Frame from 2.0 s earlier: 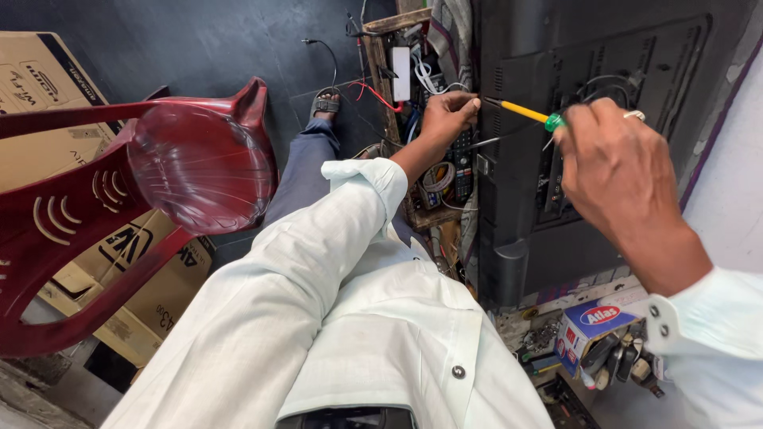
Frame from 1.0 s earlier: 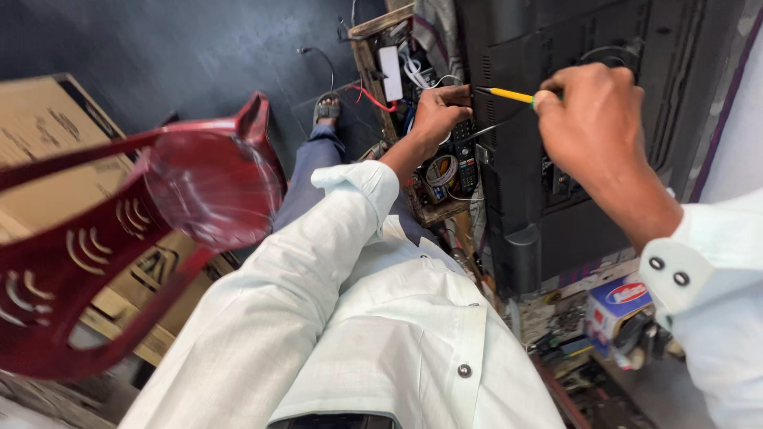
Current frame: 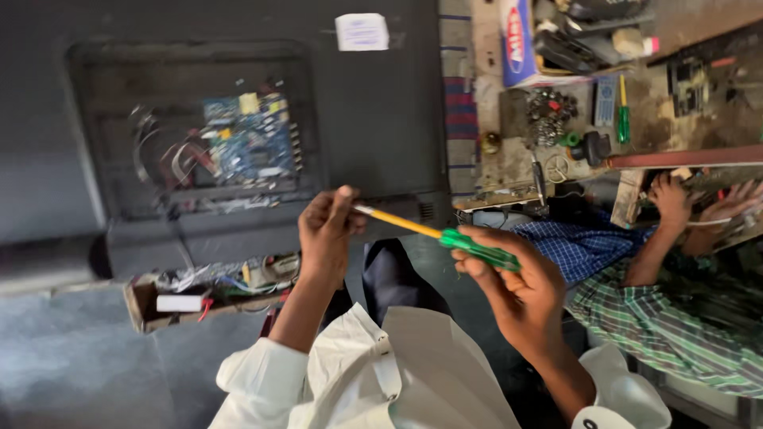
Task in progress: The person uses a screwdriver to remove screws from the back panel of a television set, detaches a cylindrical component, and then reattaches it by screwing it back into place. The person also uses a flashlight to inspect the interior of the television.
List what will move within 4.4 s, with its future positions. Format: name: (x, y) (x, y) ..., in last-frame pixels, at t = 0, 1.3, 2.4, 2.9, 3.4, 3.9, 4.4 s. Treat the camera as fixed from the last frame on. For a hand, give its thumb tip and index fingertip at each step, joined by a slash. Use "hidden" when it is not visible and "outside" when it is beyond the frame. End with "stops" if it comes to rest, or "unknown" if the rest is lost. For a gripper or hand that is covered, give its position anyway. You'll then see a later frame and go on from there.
screwdriver with green handle and yellow shaft: (442, 236) (585, 165) (578, 157) (575, 154) (566, 157) (499, 216) (478, 238)
left hand: (344, 190)/(354, 195) (485, 63)/(496, 49) (483, 57)/(484, 52) (470, 74)/(491, 44) (414, 90)/(417, 90) (366, 211)/(374, 212) (381, 219)/(393, 220)
right hand: (473, 263)/(477, 233) (602, 187)/(610, 168) (597, 178)/(603, 162) (595, 173)/(602, 157) (593, 173)/(600, 165) (527, 231)/(537, 213) (509, 254)/(520, 235)

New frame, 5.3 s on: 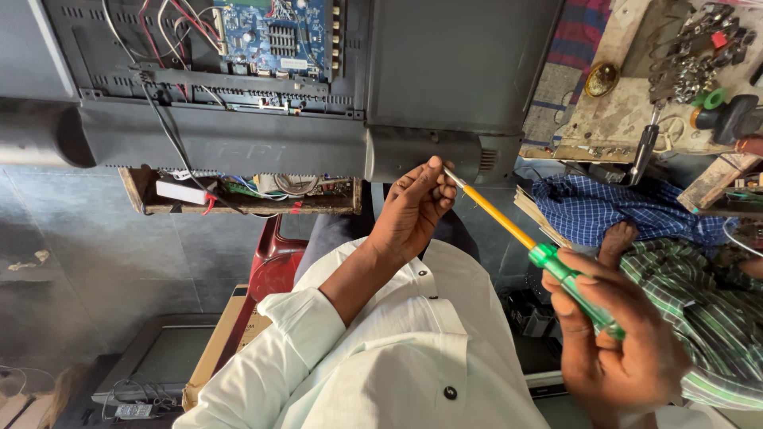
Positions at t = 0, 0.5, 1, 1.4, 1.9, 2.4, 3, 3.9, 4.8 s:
screwdriver with green handle and yellow shaft: (535, 249) (499, 215) (488, 192) (480, 177) (476, 166) (474, 165) (469, 164) (466, 178) (456, 184)
small dark screw: (441, 166) (436, 128) (433, 121) (429, 119) (424, 117) (422, 116) (417, 118) hidden hidden
left hand: (433, 161)/(448, 169) (441, 160)/(462, 160) (441, 158)/(463, 160) (439, 158)/(462, 158) (441, 158)/(458, 164) (443, 159)/(456, 165) (438, 156)/(459, 157) (451, 150)/(458, 173) (419, 195)/(427, 202)
right hand: (561, 294)/(589, 274) (507, 258)/(519, 243) (497, 237)/(503, 216) (493, 219)/(498, 196) (490, 202)/(497, 178) (488, 201)/(494, 176) (483, 200)/(490, 176) (493, 228)/(534, 215) (477, 212)/(477, 183)

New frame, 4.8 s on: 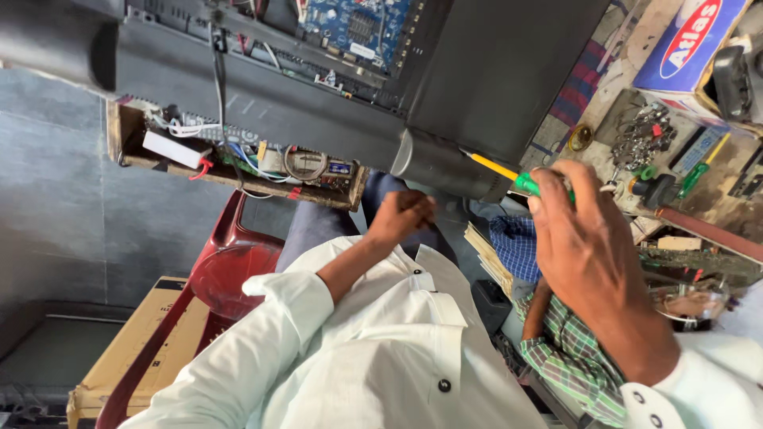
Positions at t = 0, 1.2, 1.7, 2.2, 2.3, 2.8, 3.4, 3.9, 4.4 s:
screwdriver with green handle and yellow shaft: (520, 180) (509, 175) (504, 181) (503, 179) (486, 170) (485, 171) (492, 166) (516, 164) (311, 214)
left hand: (431, 200)/(435, 208) (389, 171)/(395, 174) (391, 172)/(395, 180) (391, 172)/(393, 184) (390, 171)/(393, 183) (390, 172)/(395, 183) (392, 172)/(396, 182) (372, 189)/(387, 179) (177, 152)/(195, 167)
right hand: (535, 206)/(539, 182) (511, 174)/(515, 161) (511, 190)/(505, 177) (503, 194)/(504, 175) (517, 201)/(508, 185) (513, 199)/(497, 179) (516, 187)/(505, 171) (516, 180)/(512, 157) (319, 236)/(292, 186)

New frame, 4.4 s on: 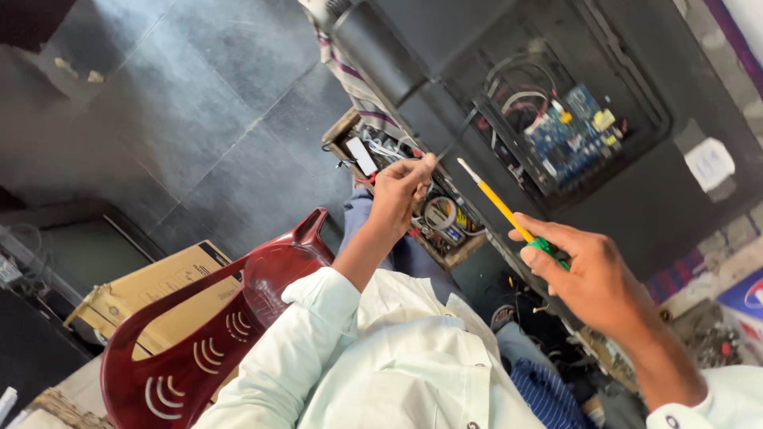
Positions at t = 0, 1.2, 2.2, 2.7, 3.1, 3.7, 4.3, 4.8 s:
screwdriver with green handle and yellow shaft: (528, 237) (446, 74) outside outside outside outside outside outside
small dark screw: hidden (387, 62) outside outside hidden hidden hidden hidden
left hand: (429, 158)/(427, 172) (377, 50)/(390, 63) (403, 27)/(417, 32) (406, 24)/(411, 36) outside (393, 13)/outside (395, 15)/outside (302, 28)/(313, 39)
right hand: (528, 253)/(521, 215) (449, 88)/(453, 70) outside outside outside outside outside outside

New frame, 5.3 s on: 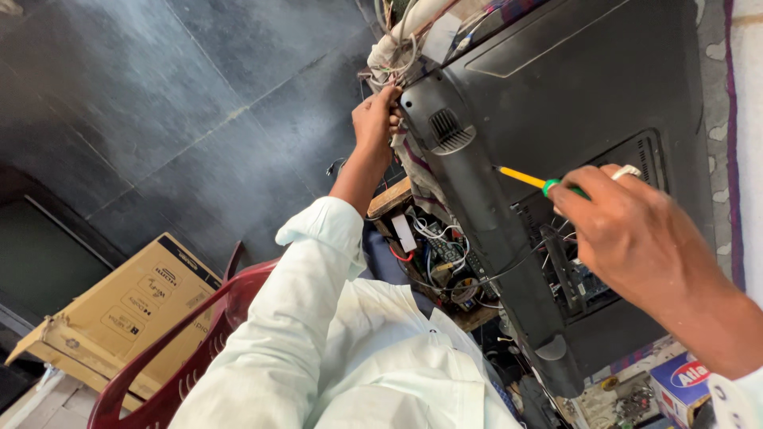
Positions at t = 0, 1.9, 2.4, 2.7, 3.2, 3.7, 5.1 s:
screwdriver with green handle and yellow shaft: (547, 186) (560, 169) (522, 165) (532, 159) (553, 136) (514, 74) (470, 38)
small dark screw: hidden hidden (422, 131) (427, 126) (447, 110) (428, 65) hidden
left hand: (393, 87)/(399, 98) (366, 118)/(374, 111) (407, 138)/(416, 131) (416, 116)/(427, 127) (437, 100)/(449, 108) (460, 74)/(472, 76) (465, 66)/(471, 46)
right hand: (568, 214)/(561, 196) (574, 175)/(578, 161) (546, 181)/(556, 155) (559, 176)/(569, 152) (581, 147)/(591, 125) (535, 88)/(541, 61) (497, 29)/(504, 3)

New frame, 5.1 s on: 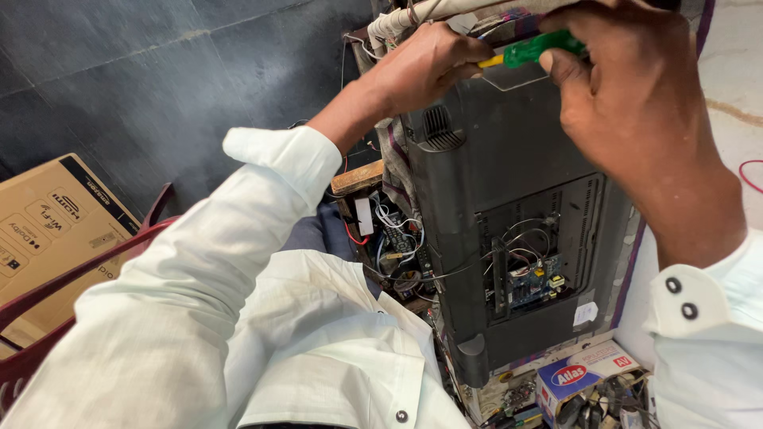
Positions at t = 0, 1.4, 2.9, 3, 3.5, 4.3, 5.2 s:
left hand: (479, 75)/(490, 57) (458, 76)/(463, 70) (448, 115)/(443, 61) stops
right hand: (541, 57)/(555, 33) (533, 79)/(579, 84) (516, 54)/(566, 21) (519, 54)/(567, 31) (511, 34)/(589, 7) (495, 60)/(542, 33) (510, 51)/(570, 32)

